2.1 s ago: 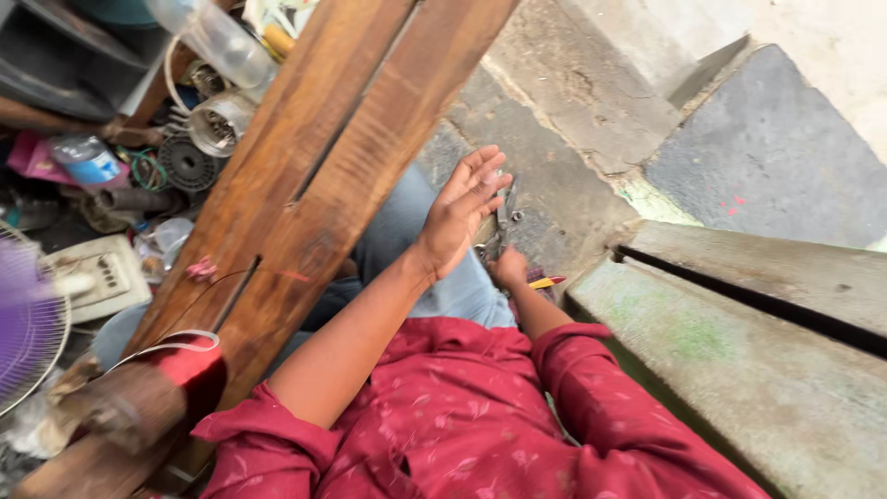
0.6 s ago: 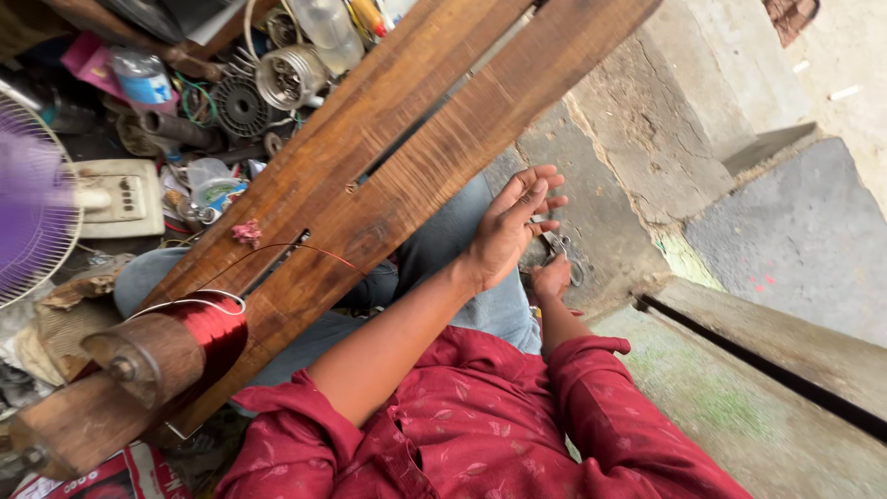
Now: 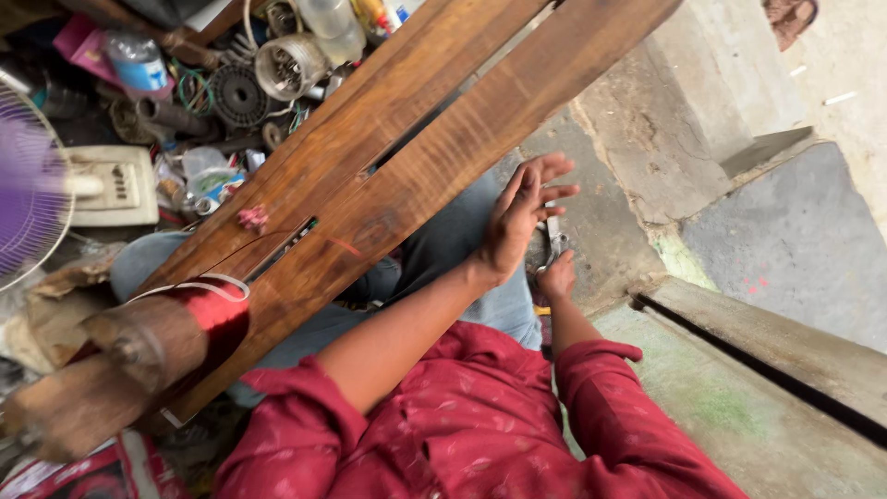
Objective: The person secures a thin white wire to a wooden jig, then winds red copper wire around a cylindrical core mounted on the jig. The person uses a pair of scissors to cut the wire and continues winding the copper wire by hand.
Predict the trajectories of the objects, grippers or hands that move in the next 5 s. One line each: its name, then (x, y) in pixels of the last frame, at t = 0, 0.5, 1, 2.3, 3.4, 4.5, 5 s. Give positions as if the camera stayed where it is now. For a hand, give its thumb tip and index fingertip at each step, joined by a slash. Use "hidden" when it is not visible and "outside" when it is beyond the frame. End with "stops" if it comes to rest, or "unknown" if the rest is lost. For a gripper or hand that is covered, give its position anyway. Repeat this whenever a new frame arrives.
metal scissors: (553, 243) (675, 183) (469, 105) (406, 92) (319, 187) (332, 180) outside
short piece of white wire: (219, 280) (219, 280) (219, 280) (248, 203) (236, 223) (166, 172) hidden
left hand: (530, 171)/(555, 158) (597, 202)/(594, 161) (161, 326)/(133, 301) (229, 209)/(240, 218) (248, 236)/(237, 230) (177, 167)/(175, 171) (86, 353)/(83, 355)
right hand: (535, 259)/(565, 239) (656, 191)/(647, 189) (501, 219)/(485, 126) (474, 118)/(414, 84) (356, 192)/(346, 173) (381, 191)/(359, 175) (550, 28)/outside

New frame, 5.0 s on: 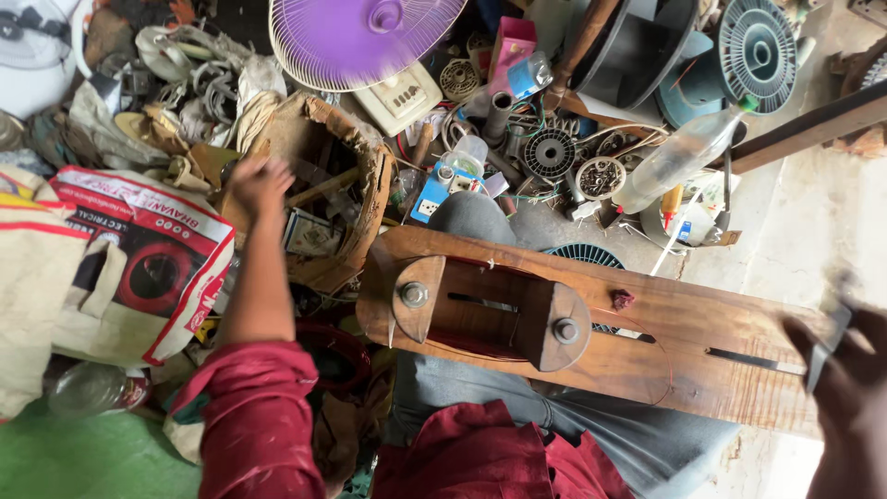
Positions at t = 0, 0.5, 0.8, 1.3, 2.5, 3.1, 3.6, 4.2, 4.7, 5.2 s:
wooden winding jig: (644, 337) (644, 337) (644, 337) (644, 337) (533, 245) (374, 301) (343, 312) hidden hidden (767, 184)
red copper wire: (478, 347) (478, 347) (478, 347) (478, 347) (377, 274) (304, 376) (337, 342) (547, 244) (695, 218) (722, 158)
left hand: (270, 148)/(264, 145) (250, 268)/(251, 258) (294, 250)/(292, 229) (312, 259)/(289, 240) (256, 281)/(259, 242) (99, 437)/(6, 404) (142, 383)/(64, 357) (339, 322)/(401, 228) unknown
right hand: (785, 332)/(820, 315) (681, 456)/(682, 466) (643, 452)/(643, 456) (858, 417)/outside (655, 140)/(661, 147) (517, 156)/(514, 162) (494, 162)/(488, 171) (559, 137)/(557, 141) (594, 201)/(601, 181) (567, 190)/(565, 171)

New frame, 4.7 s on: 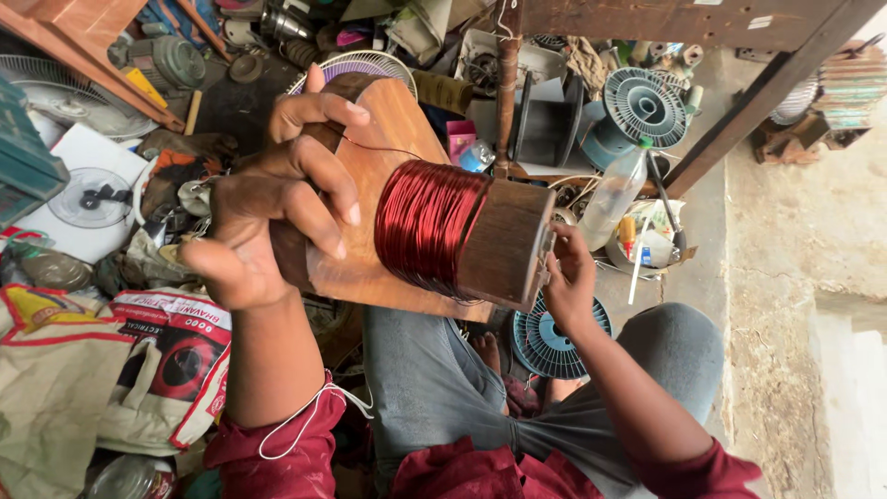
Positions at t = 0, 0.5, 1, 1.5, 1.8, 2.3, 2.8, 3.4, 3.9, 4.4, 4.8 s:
wooden winding jig: (395, 222) (391, 203) (392, 214) (375, 259) (411, 251) (446, 273) (409, 227) (422, 206) (451, 233) (423, 207) (444, 239)
red copper wire: (430, 226) (425, 197) (428, 212) (422, 245) (441, 220) (508, 255) (451, 202) (470, 184) (513, 218) (477, 186) (502, 228)
left hand: (168, 255)/(328, 249) (171, 206)/(338, 187) (143, 281)/(339, 219) (136, 311)/(327, 283) (399, 251)/(385, 216) (492, 307)/(510, 239) (334, 104)/(411, 137) (294, 22)/(399, 97) (361, 144)/(427, 175) (309, 63)/(395, 106) (337, 182)/(417, 192)
right hand: (543, 249)/(542, 232) (520, 245)/(513, 230) (525, 259)/(520, 251) (511, 291)/(507, 283) (491, 264)/(491, 253) (491, 255)/(496, 235) (518, 269)/(522, 271) (564, 413)/(562, 397) (586, 70)/(572, 52) (557, 411)/(557, 400) (626, 31)/(608, 5)

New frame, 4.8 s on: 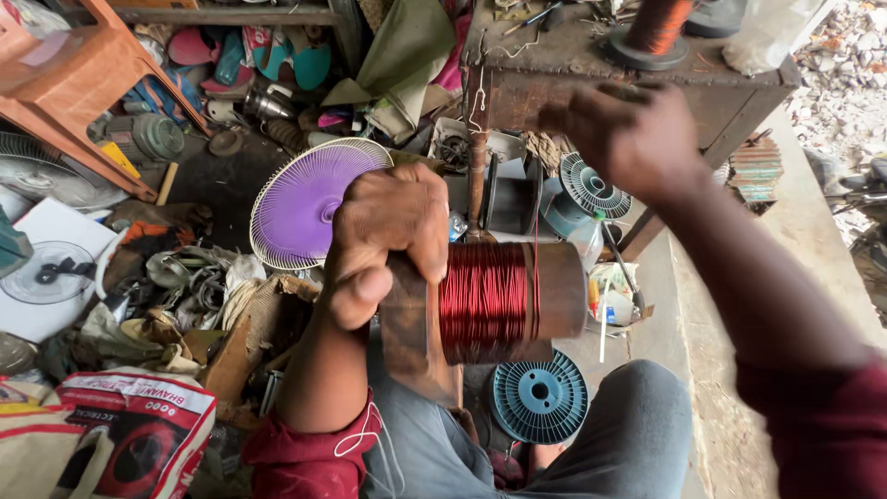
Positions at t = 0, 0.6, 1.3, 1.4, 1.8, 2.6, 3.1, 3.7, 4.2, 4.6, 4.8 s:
wooden winding jig: (432, 312) (404, 283) (396, 287) (403, 283) (415, 305) (416, 284) (389, 296) (403, 303) (392, 276) (421, 301) (418, 301)
red copper wire: (484, 299) (458, 260) (465, 269) (466, 261) (482, 296) (478, 272) (468, 293) (472, 294) (440, 271) (482, 296) (489, 306)
left hand: (367, 281)/(419, 277) (335, 177)/(393, 204) (320, 184)/(390, 218) (336, 167)/(398, 201) (353, 269)/(407, 269) (353, 191)/(411, 222) (295, 234)/(377, 252) (329, 270)/(394, 267) (294, 178)/(369, 211) (369, 252)/(409, 257) (371, 264)/(408, 266)
right hand: (576, 136)/(560, 116) (558, 467)/(530, 458) (537, 478)/(514, 449) (553, 496)/(523, 464) (569, 170)/(544, 139) (591, 444)/(561, 426) (519, 352)/(514, 343) (555, 156)/(559, 149) (540, 488)/(519, 465) (565, 169)/(551, 159) (527, 264)/(518, 260)

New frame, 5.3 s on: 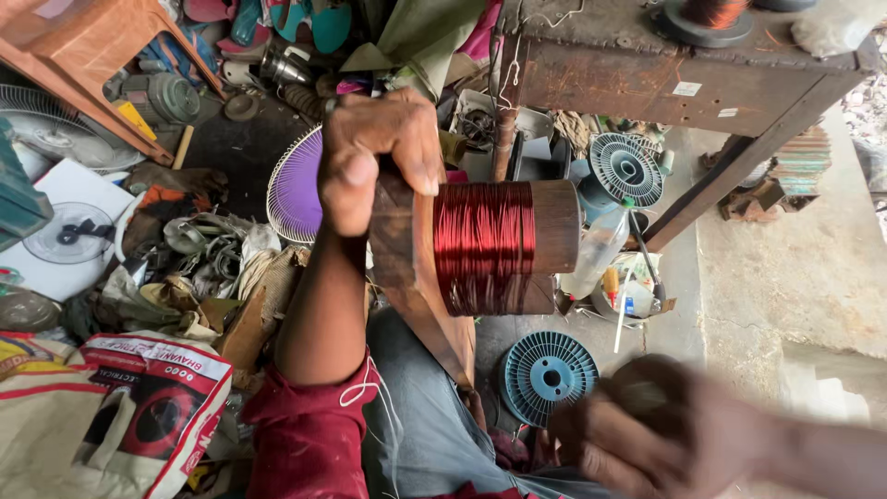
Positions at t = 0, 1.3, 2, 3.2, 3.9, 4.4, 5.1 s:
wooden winding jig: (427, 270) (433, 311) (442, 315) (412, 301) (455, 320) (433, 267) (407, 279)
red copper wire: (484, 245) (491, 300) (500, 294) (476, 275) (509, 310) (487, 240) (467, 244)
left hand: (357, 157)/(422, 187) (335, 303)/(415, 281) (359, 288)/(431, 275) (305, 250)/(396, 246) (376, 307)/(438, 293) (365, 145)/(426, 174) (324, 170)/(392, 196)
right hand: (602, 440)/(600, 413) (543, 265)/(545, 259) (607, 189)/(613, 170) (524, 335)/(520, 332) (584, 204)/(573, 190) (579, 448)/(562, 435) (528, 386)/(514, 367)

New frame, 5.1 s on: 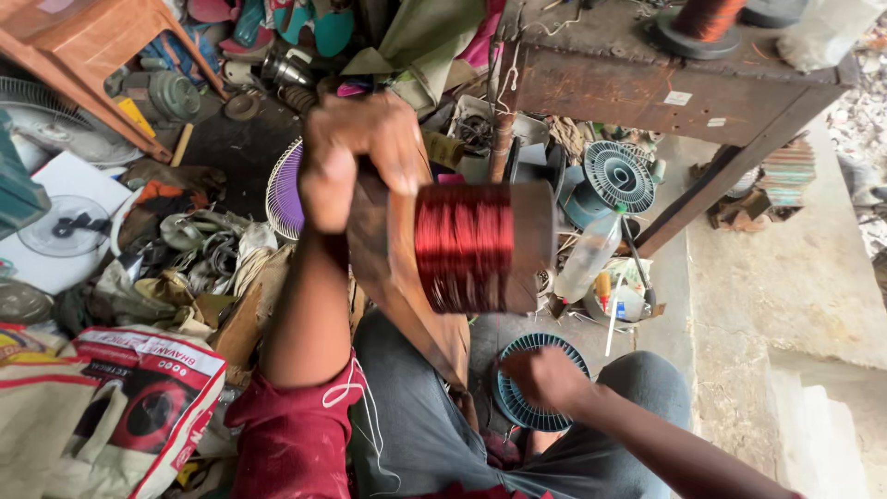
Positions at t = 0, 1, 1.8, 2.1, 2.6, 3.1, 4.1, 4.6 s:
wooden winding jig: (410, 270) (404, 268) (418, 249) (431, 258) (431, 292) (435, 273) (445, 286) (421, 276)
red copper wire: (464, 245) (465, 246) (479, 235) (496, 243) (509, 288) (509, 256) (511, 270) (494, 256)
left hand: (335, 159)/(397, 190) (324, 148)/(393, 186) (354, 121)/(414, 160) (383, 123)/(439, 167) (372, 226)/(433, 243) (394, 163)/(450, 192) (420, 204)/(448, 219) (370, 156)/(423, 197)
right hand: (522, 387)/(508, 368) (534, 404)/(512, 389) (532, 317)/(523, 301) (561, 421)/(547, 408) (547, 286)/(558, 290) (617, 338)/(587, 316) (630, 243)/(625, 225) (535, 417)/(523, 403)

